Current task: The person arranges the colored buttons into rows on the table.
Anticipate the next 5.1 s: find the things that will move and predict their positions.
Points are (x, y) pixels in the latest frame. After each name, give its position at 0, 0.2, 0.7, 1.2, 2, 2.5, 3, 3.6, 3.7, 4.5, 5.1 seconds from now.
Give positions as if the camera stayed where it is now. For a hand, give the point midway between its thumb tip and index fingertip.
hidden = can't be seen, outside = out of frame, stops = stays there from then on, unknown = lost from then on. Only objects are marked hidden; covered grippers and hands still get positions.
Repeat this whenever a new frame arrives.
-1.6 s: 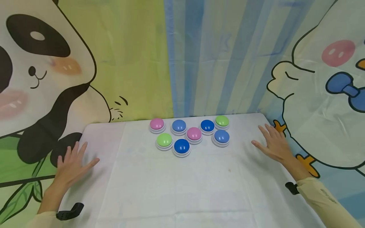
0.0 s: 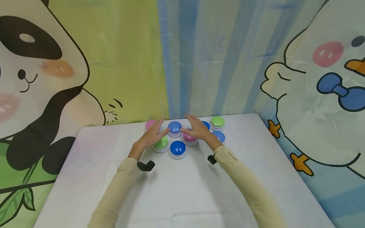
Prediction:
light blue button: (175, 128) (175, 128) (175, 128) (175, 129) (171, 125) (163, 130) (157, 140) (155, 154) (155, 156) (145, 164) (143, 165)
left hand: (166, 123) (169, 122) (174, 129) (176, 129) (170, 126) (160, 131) (153, 141) (151, 156) (151, 158) (142, 166) (140, 167)
right hand: (182, 123) (176, 126) (173, 130) (173, 130) (169, 126) (163, 131) (156, 142) (155, 156) (154, 158) (145, 167) (144, 169)

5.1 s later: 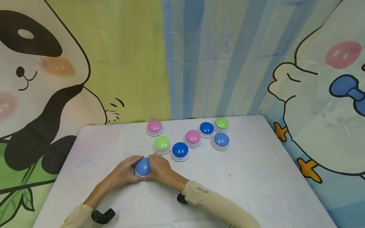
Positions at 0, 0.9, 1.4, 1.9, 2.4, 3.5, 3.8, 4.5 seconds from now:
left hand: (141, 169) (141, 167) (141, 166) (137, 153) (140, 142) (147, 131) (150, 129) (150, 128)
right hand: (145, 171) (145, 169) (145, 167) (148, 153) (150, 142) (159, 130) (159, 130) (156, 130)

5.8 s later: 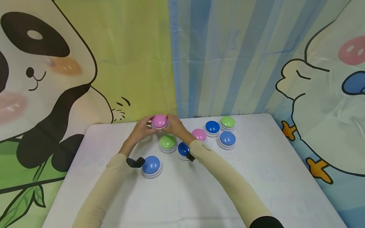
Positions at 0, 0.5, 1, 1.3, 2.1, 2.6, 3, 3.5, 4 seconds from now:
pink button: (160, 122) (163, 123) (169, 130) (172, 135) (179, 152) (182, 164) (185, 168) stops
left hand: (155, 123) (158, 125) (165, 132) (169, 137) (176, 154) (180, 165) (184, 170) stops
right hand: (161, 125) (165, 127) (172, 133) (175, 138) (182, 156) (185, 168) (187, 173) stops

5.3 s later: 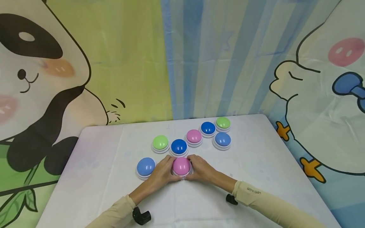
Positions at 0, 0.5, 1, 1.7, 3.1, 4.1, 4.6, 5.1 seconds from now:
dark blue button: (179, 148) (179, 148) (179, 148) (179, 148) (178, 147) (191, 137) (207, 139) (215, 144)
left hand: (179, 168) (177, 168) (166, 153) (163, 133) (176, 147) (189, 138) (204, 138) (213, 145)
right hand: (183, 170) (185, 168) (188, 151) (185, 130) (178, 147) (191, 137) (207, 139) (215, 145)

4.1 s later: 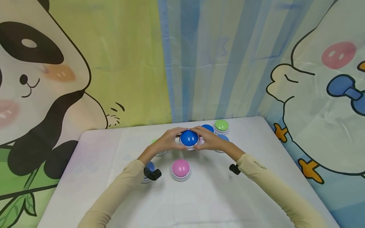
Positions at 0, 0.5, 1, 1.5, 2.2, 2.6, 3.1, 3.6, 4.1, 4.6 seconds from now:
dark blue button: (189, 139) (205, 140) (212, 145) (217, 158) (218, 165) (218, 167) stops
left hand: (187, 140) (203, 140) (211, 146) (217, 159) (219, 165) (217, 168) (217, 168) (217, 168) (214, 165) (208, 155)
right hand: (190, 139) (206, 141) (213, 147) (218, 160) (219, 165) (217, 168) (218, 168) (218, 168) (219, 168) (210, 157)

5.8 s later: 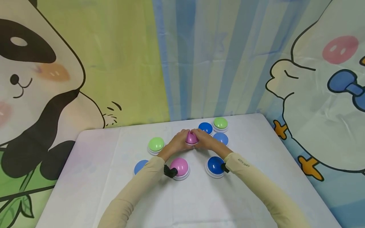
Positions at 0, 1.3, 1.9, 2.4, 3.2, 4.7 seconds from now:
pink button: (192, 138) (210, 142) (220, 157) (229, 166) (257, 161) (260, 166)
left hand: (191, 140) (210, 142) (220, 157) (229, 168) (256, 162) (258, 169)
right hand: (191, 140) (209, 145) (220, 160) (229, 170) (257, 164) (258, 169)

